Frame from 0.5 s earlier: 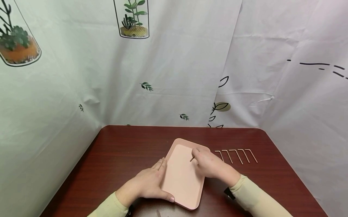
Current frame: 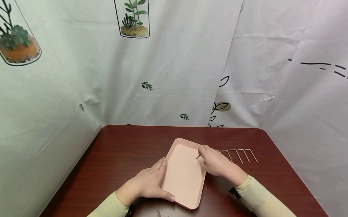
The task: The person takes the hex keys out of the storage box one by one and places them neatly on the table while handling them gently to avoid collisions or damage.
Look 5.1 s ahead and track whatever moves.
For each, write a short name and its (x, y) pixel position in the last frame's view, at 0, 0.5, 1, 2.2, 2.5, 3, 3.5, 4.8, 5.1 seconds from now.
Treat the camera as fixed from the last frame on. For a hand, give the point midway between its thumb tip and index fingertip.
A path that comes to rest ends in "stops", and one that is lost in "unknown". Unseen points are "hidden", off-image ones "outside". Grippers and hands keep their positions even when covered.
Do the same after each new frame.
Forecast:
metal hex key: (199, 156) (209, 153) (217, 151) (231, 148) (234, 147) (239, 146) (245, 145) (257, 147) (260, 149)
right hand: (201, 160) (211, 157) (219, 156) (233, 153) (236, 152) (241, 150) (246, 150) (259, 151) (261, 152)

